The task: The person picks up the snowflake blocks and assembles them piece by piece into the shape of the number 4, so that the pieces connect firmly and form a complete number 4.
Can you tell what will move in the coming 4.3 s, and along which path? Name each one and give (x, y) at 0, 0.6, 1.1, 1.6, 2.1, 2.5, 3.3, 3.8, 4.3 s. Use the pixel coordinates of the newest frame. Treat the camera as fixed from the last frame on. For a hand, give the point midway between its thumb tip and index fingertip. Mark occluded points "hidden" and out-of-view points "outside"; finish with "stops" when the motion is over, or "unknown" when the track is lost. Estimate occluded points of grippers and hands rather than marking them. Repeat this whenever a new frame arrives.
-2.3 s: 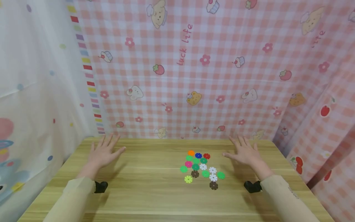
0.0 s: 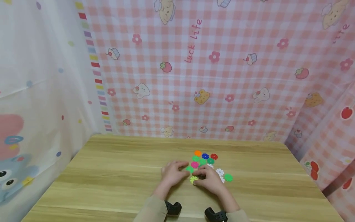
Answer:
light green snowflake block: (190, 170) (190, 170) (188, 170) (188, 170) (184, 167) (181, 164) (180, 160) (183, 162) (185, 163)
yellow snowflake block: (194, 180) (194, 179) (195, 179) (196, 179) (198, 176) (198, 168) (193, 162) stops
left hand: (188, 164) (189, 166) (188, 167) (187, 167) (183, 166) (180, 162) (180, 159) (182, 162) (184, 162)
right hand: (191, 175) (191, 175) (192, 175) (194, 172) (195, 168) (196, 160) (193, 159) stops

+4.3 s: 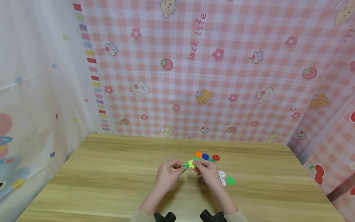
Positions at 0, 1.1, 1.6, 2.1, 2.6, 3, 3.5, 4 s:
light green snowflake block: (185, 166) (187, 168) (188, 168) (185, 165) (181, 169) (180, 169) (178, 167) (177, 166)
yellow snowflake block: (191, 164) (192, 166) (193, 166) (191, 165) (187, 167) (186, 167) stops
right hand: (192, 162) (192, 164) (192, 164) (190, 163) (186, 164) (187, 165) (196, 172) (199, 177)

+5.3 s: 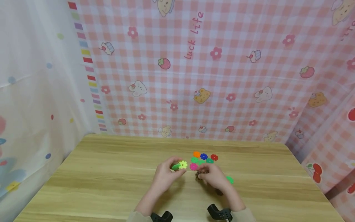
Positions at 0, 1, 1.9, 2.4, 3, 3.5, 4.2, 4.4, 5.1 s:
brown snowflake block: (199, 175) (193, 165) (191, 165) (190, 163) (190, 165) (189, 166) (187, 167) (186, 166) (184, 163)
right hand: (196, 170) (192, 160) (189, 161) (190, 159) (188, 160) (189, 160) (192, 160) (199, 162) (199, 169)

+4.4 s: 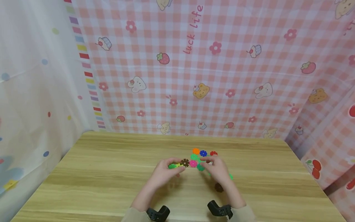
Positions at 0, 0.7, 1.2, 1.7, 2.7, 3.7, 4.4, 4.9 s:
light green snowflake block: (172, 166) (171, 165) (169, 162) (166, 160) (168, 168) (170, 170) hidden hidden
yellow snowflake block: (179, 165) (177, 163) (176, 161) (172, 159) hidden (174, 165) (171, 162) (170, 164)
brown snowflake block: (185, 163) (183, 160) (182, 159) (178, 156) (176, 154) (180, 159) (177, 159) (176, 161)
teal green snowflake block: (201, 167) (200, 168) (199, 167) (200, 168) (191, 152) (186, 153) (182, 154) (181, 157)
left hand: (183, 162) (181, 160) (180, 158) (177, 154) (176, 153) (177, 156) (180, 158) (181, 160)
right hand: (198, 159) (198, 165) (197, 165) (197, 165) (189, 147) (185, 149) (182, 150) (182, 152)

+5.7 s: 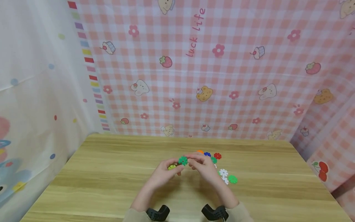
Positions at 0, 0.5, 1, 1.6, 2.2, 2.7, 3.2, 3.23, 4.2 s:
brown snowflake block: (223, 189) (223, 189) (223, 189) (223, 189) (223, 189) (220, 188) (220, 188) (220, 188) (220, 180)
right hand: (185, 155) (201, 155) (213, 167) (216, 174) (217, 184) (216, 184) (217, 185) (217, 185) (217, 175)

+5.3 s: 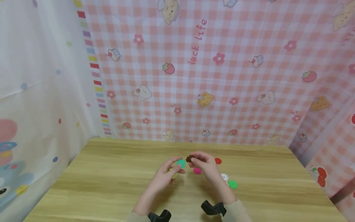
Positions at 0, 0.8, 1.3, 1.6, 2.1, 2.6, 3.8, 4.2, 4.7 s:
yellow snowflake block: hidden (172, 171) (171, 169) (172, 169) (172, 169) (172, 169) (171, 178) stops
brown snowflake block: (189, 159) (188, 161) (186, 160) (186, 160) (185, 161) (185, 161) (184, 162) (184, 162) (181, 158)
right hand: (189, 155) (188, 156) (187, 153) (186, 154) (185, 154) (184, 155) (184, 155) (197, 153) (227, 165)

